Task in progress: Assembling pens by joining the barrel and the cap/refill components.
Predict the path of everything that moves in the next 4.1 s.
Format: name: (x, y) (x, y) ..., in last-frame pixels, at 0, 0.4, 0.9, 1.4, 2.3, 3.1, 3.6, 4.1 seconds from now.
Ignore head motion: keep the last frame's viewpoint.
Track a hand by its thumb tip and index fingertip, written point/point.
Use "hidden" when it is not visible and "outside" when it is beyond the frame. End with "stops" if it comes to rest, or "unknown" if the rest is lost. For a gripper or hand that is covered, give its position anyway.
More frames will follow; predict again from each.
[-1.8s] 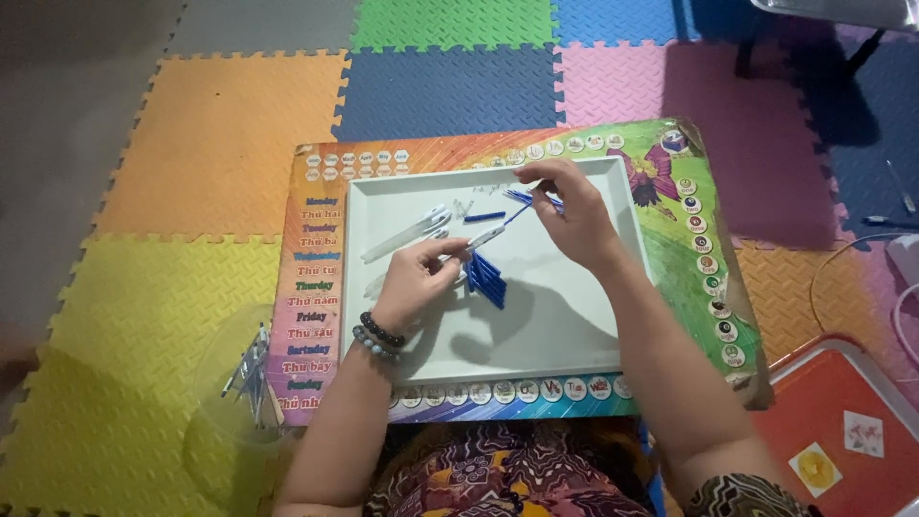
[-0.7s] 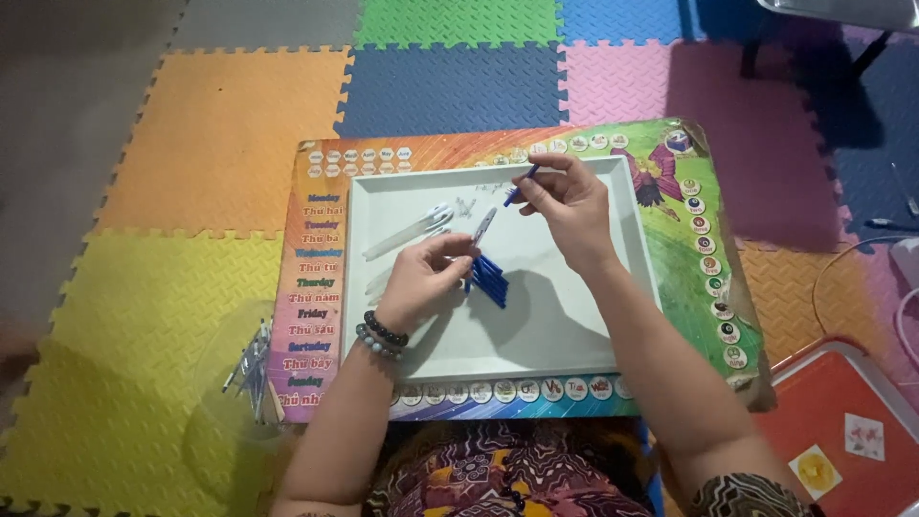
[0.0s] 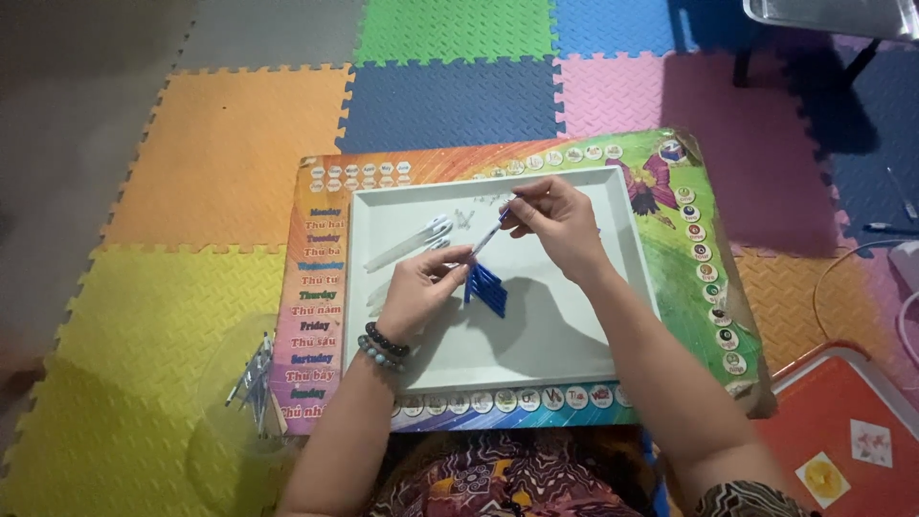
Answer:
clear pen barrel with white clip: (472, 251) (467, 249) (468, 248) (467, 250) (215, 336) hidden hidden hidden
blue pen plunger cap: (507, 213) (501, 214) (494, 225) (491, 229) hidden hidden hidden hidden
left hand: (466, 272)/(469, 249) (459, 263)/(464, 244) (458, 263)/(464, 246) (460, 262)/(467, 248) (216, 362)/(207, 348) (276, 284)/(268, 260) (415, 246)/(425, 225) (419, 246)/(423, 229)
right hand: (512, 200)/(514, 192) (509, 203)/(506, 198) (506, 217)/(498, 218) (505, 217)/(496, 219) (492, 237)/(491, 234) (490, 228)/(470, 220) (498, 227)/(492, 231) (510, 219)/(493, 213)

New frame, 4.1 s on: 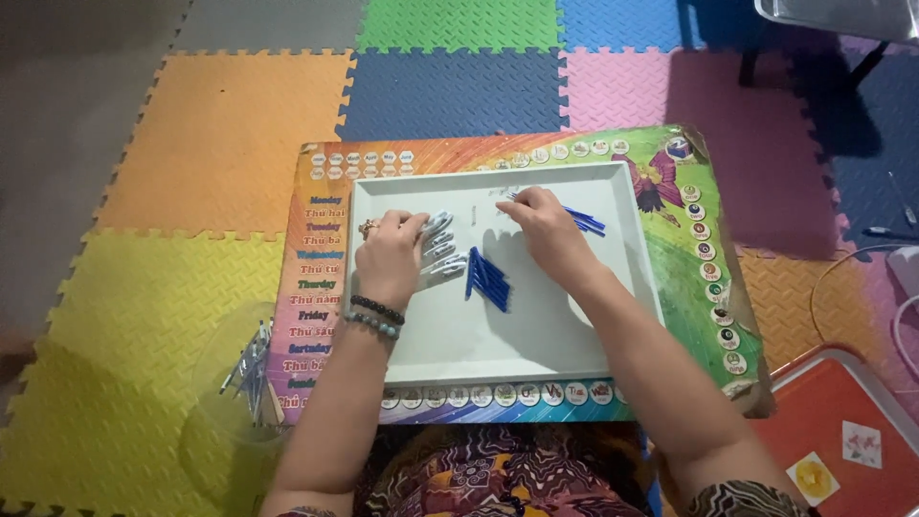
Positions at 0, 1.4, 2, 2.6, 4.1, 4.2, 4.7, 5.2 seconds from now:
clear pen barrel with white clip: (427, 230) (470, 245) (464, 240) (449, 240) (443, 240) (443, 242) (453, 250) (461, 250)
blue pen plunger cap: hidden hidden hidden hidden (484, 260) (486, 255) (504, 211) (497, 227)
left hand: (422, 237)/(426, 221) (469, 247)/(476, 230) (467, 244)/(473, 226) (458, 233)/(462, 219) (453, 237)/(454, 211) (452, 239)/(455, 213) (462, 251)/(469, 225) (464, 255)/(473, 232)
right hand: (515, 212)/(498, 206) (500, 211)/(507, 200) (497, 215)/(492, 211) (553, 205)/(553, 204) (487, 264)/(488, 254) (492, 256)/(491, 247) (511, 213)/(500, 208) (506, 223)/(499, 222)

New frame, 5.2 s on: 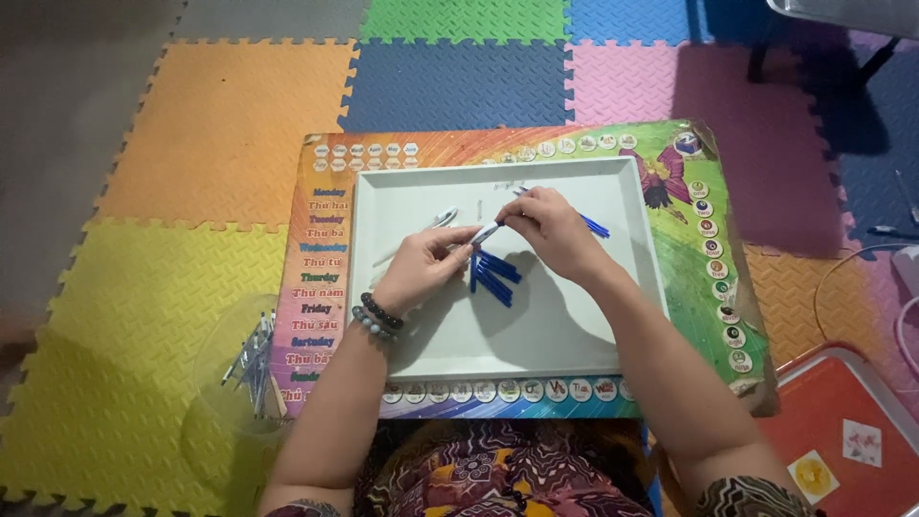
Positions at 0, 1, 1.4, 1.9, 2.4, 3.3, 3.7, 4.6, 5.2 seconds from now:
clear pen barrel with white clip: (470, 244) (468, 237) (468, 236) (467, 234) (468, 236) (472, 241) (473, 242) (474, 246) (223, 264)
left hand: (467, 251)/(476, 228) (467, 241)/(475, 225) (467, 241)/(477, 225) (467, 240)/(476, 223) (469, 241)/(475, 226) (465, 252)/(475, 228) (466, 251)/(477, 228) (468, 254)/(480, 229) (234, 282)/(217, 255)
right hand: (510, 219)/(503, 218) (516, 207)/(510, 200) (511, 210)/(505, 206) (506, 214)/(495, 197) (502, 214)/(502, 220) (504, 208)/(509, 223) (506, 202)/(512, 222) (507, 198)/(512, 226) (489, 231)/(489, 229)

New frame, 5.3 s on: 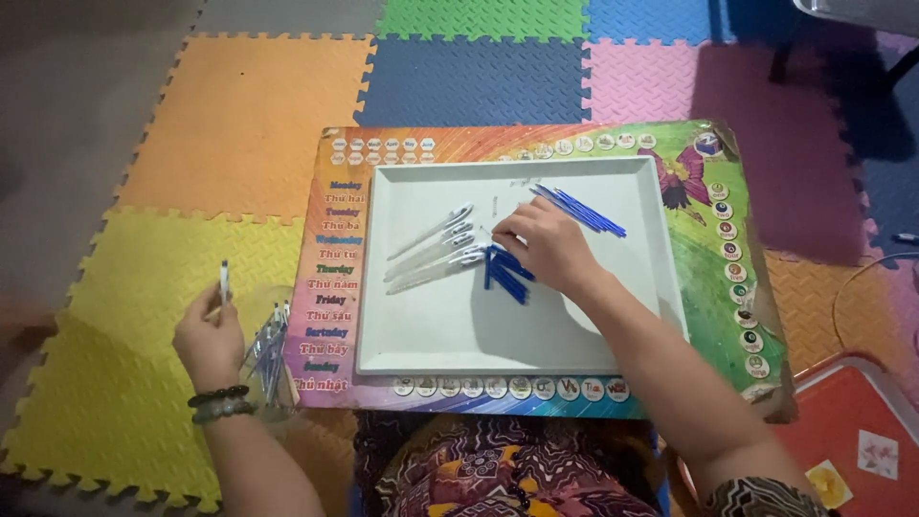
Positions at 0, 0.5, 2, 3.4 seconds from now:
bunch of clear pen barrels: (435, 254) (435, 254) (448, 255) (489, 225)
bunch of thin blue ink refills: (580, 211) (580, 211) (565, 208) (554, 226)
left hand: (230, 307)/(218, 286) (323, 230)/(325, 211) (445, 277)/(438, 250) (497, 245)/(488, 227)
right hand: (496, 235)/(498, 233) (491, 234)/(496, 229) (574, 211)/(566, 198) (543, 230)/(546, 213)

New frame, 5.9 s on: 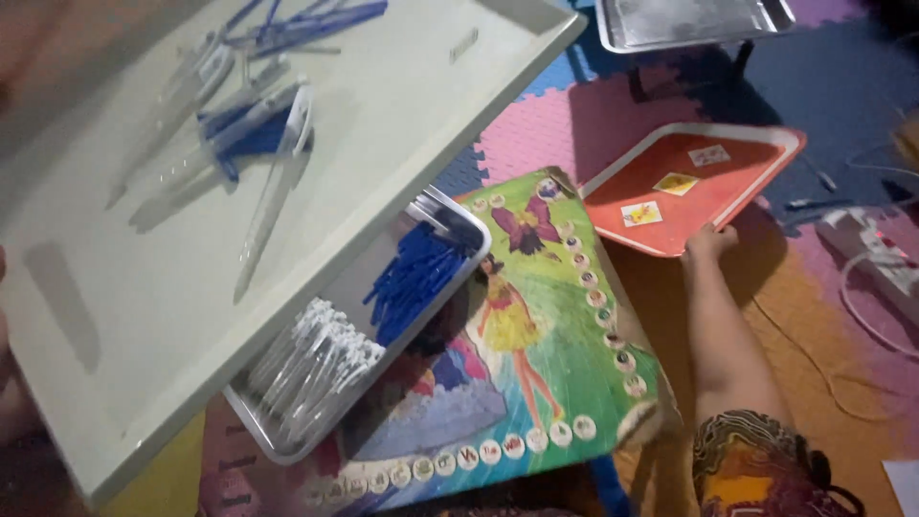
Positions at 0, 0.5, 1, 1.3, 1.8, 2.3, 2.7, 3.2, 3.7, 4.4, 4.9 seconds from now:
bunch of clear pen barrels: hidden hidden (205, 228) (257, 255) (248, 295) (295, 291) (288, 313) (294, 289) (253, 264) (294, 234) (265, 309)
bunch of thin blue ink refills: hidden hidden (259, 109) (297, 162) (300, 214) (339, 201) (331, 228) (331, 210) (320, 170) (414, 204) (403, 303)
white plastic tray: hidden hidden (196, 252) (239, 278) (253, 304) (289, 306) (280, 331) (277, 304) (260, 236) (306, 209) (261, 268)
red tray with stickers: (681, 184) (577, 123) (547, 38) hidden hidden hidden hidden hidden hidden hidden hidden
steel tray of pen parts: (352, 316) (352, 316) (352, 316) (352, 316) (352, 316) (352, 316) (352, 316) (352, 316) (352, 316) (320, 377) (344, 397)
right hand: (716, 217)/(725, 221) (611, 133)/(614, 138) (617, 35)/(611, 12) (477, 59)/(460, 87) (471, 176)/(473, 184) (703, 145)/(716, 76) (627, 143)/(636, 93) (463, 115)/(472, 138) (466, 138)/(482, 140) (510, 150)/(511, 155) (492, 205)/(487, 201)

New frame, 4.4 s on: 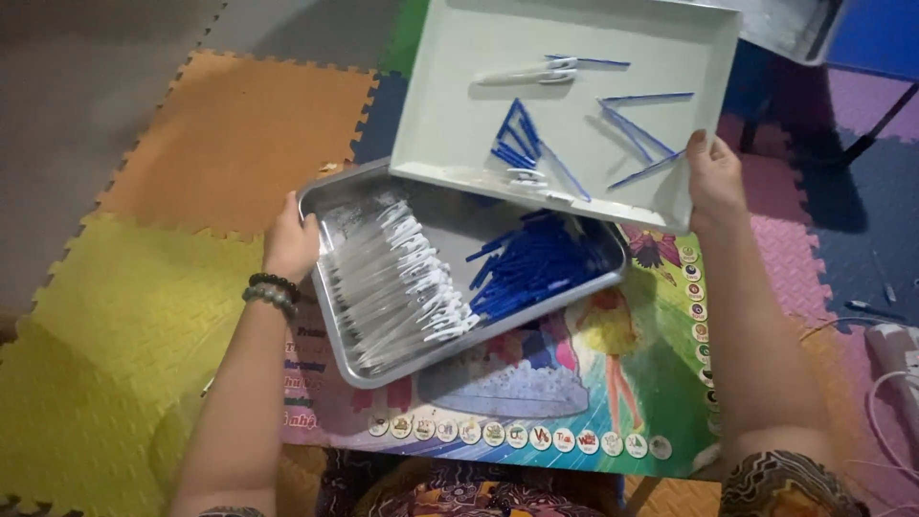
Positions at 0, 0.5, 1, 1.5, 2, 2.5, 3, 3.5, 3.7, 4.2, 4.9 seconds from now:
bunch of clear pen barrels: (524, 122) (487, 176) (489, 242) (510, 273) stops
bunch of thin blue ink refills: (639, 136) (601, 217) (577, 235) (577, 306) (577, 306) (577, 306) (577, 306) (577, 306) (577, 306) hidden hidden
white plastic tray: (563, 101) (553, 131) (591, 130) (653, 121) outside (794, 401) (772, 343) stops
steel tray of pen parts: (457, 266) (473, 291) (478, 294) (473, 291) (468, 286) (455, 292) (466, 292) (477, 290) stops
clear pen barrel with white clip: hidden hidden hidden hidden hidden hidden hidden hidden hidden (484, 247) (480, 198)
left hand: (314, 218)/(295, 196) (342, 198)/(340, 178) (379, 166)/(373, 152) (379, 172)/(375, 152) (326, 209)/(329, 197) (316, 215)/(320, 211) (328, 223)/(323, 227) (385, 189)/(367, 157) (441, 206)/(445, 178) (470, 242)/(482, 239) (486, 209)/(484, 187)
right hand: (704, 127)/(690, 134) (681, 167)/(663, 165) (701, 187)/(680, 180) (727, 194)/(712, 194) outside (800, 475)/(780, 469) (796, 312)/(798, 308) (575, 259)/(576, 258) (571, 271)/(561, 267) (550, 284)/(554, 277) (526, 247)/(526, 240)

